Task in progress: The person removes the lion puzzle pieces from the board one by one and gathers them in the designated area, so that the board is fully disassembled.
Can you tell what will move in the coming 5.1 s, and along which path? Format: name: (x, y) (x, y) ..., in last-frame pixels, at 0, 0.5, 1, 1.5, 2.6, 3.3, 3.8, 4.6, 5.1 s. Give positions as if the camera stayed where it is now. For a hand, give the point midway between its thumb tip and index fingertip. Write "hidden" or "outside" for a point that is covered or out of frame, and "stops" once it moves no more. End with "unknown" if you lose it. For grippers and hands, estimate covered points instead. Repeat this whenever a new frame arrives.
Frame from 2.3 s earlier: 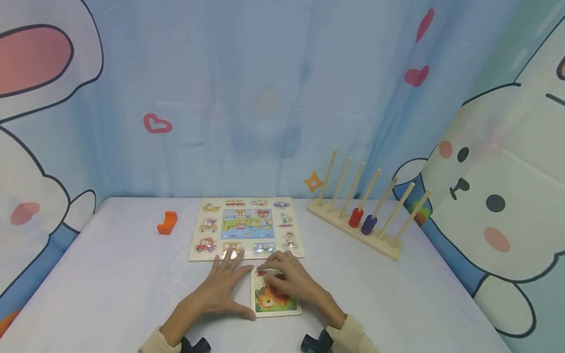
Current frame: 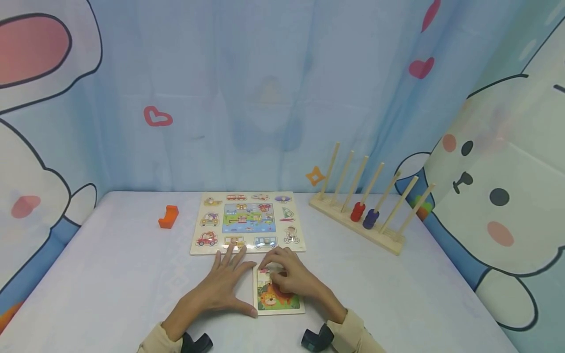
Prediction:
cream jigsaw corner piece with red lettering: (263, 275) (263, 275) (263, 275) (264, 275) (263, 274) (263, 273) (264, 272) (266, 268) (299, 262)
right hand: (282, 270) (280, 267) (280, 267) (281, 267) (278, 270) (276, 272) (275, 271) (279, 263) (313, 254)

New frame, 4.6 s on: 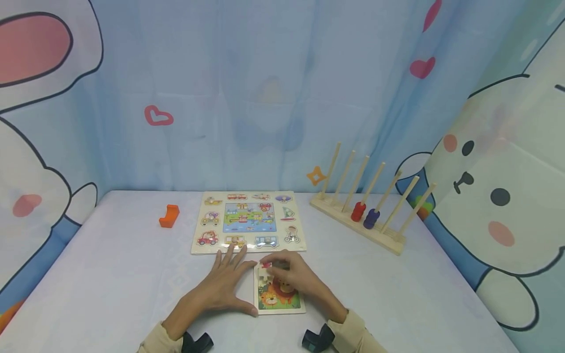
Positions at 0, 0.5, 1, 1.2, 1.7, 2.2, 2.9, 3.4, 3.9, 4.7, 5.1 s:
cream jigsaw corner piece with red lettering: (267, 268) (300, 262) (313, 269) (312, 270) (312, 270) hidden hidden hidden hidden hidden hidden
right hand: (280, 263) (314, 254) (327, 261) (326, 261) (326, 259) (311, 253) (287, 268) (286, 272) (290, 275) (290, 273) (289, 266)

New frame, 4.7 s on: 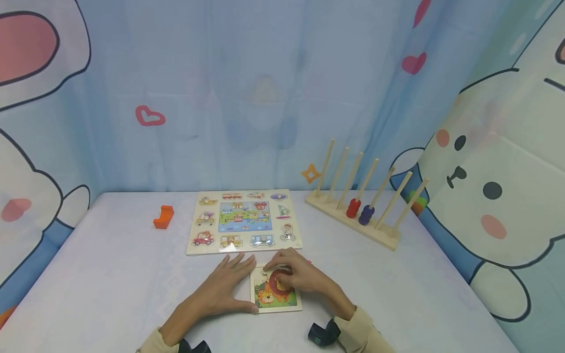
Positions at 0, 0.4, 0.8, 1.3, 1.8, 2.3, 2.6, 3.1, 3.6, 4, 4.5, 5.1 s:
cream jigsaw piece with brown mane patch: (272, 273) (272, 271) (273, 270) (282, 261) (309, 255) (326, 263) (326, 265) stops
right hand: (286, 271) (285, 264) (286, 265) (296, 255) (326, 249) (340, 256) (340, 258) (343, 259) (336, 253) (310, 256) (296, 273) (297, 275)

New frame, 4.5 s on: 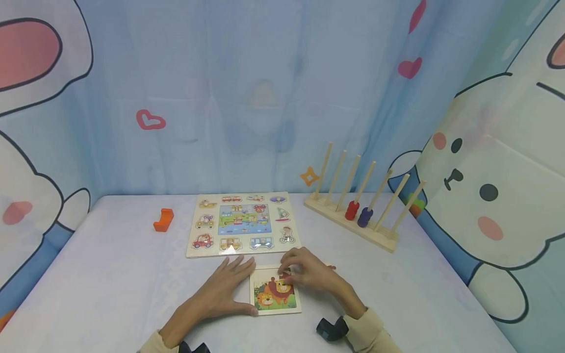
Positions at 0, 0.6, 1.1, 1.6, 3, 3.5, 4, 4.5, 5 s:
jigsaw corner piece with lion's forehead: (285, 275) (285, 275) (285, 274) (285, 274) (286, 270) (311, 259) (346, 265) stops
right hand: (295, 275) (296, 277) (297, 277) (297, 277) (300, 266) (323, 250) (359, 254) stops

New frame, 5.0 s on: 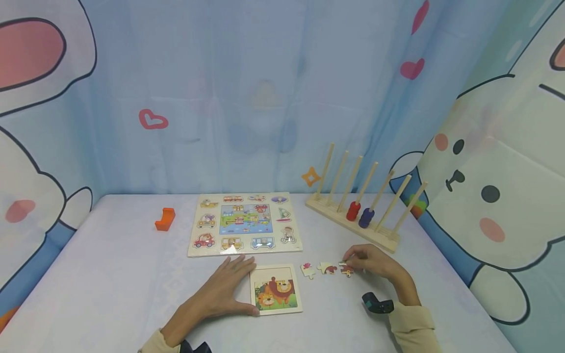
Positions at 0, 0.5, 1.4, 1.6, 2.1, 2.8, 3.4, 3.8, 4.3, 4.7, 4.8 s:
right hand: (359, 259) (359, 256) (292, 268) (287, 275) (283, 278) (283, 280) (283, 281) (283, 280) (283, 278) (284, 276) (285, 272)

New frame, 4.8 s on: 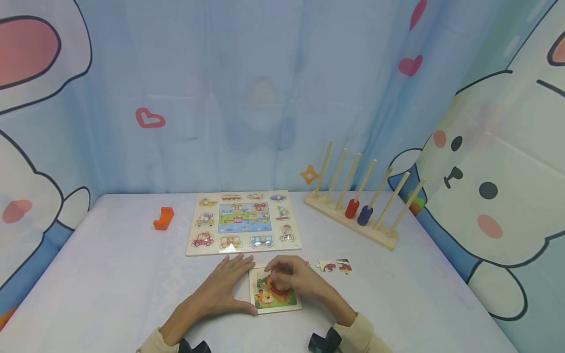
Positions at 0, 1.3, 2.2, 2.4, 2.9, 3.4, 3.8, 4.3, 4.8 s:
green and orange jigsaw piece: (265, 282) (314, 285) (316, 287) (316, 287) hidden hidden hidden hidden hidden
right hand: (284, 270) (331, 274) (329, 270) (324, 268) (295, 269) (290, 275) stops

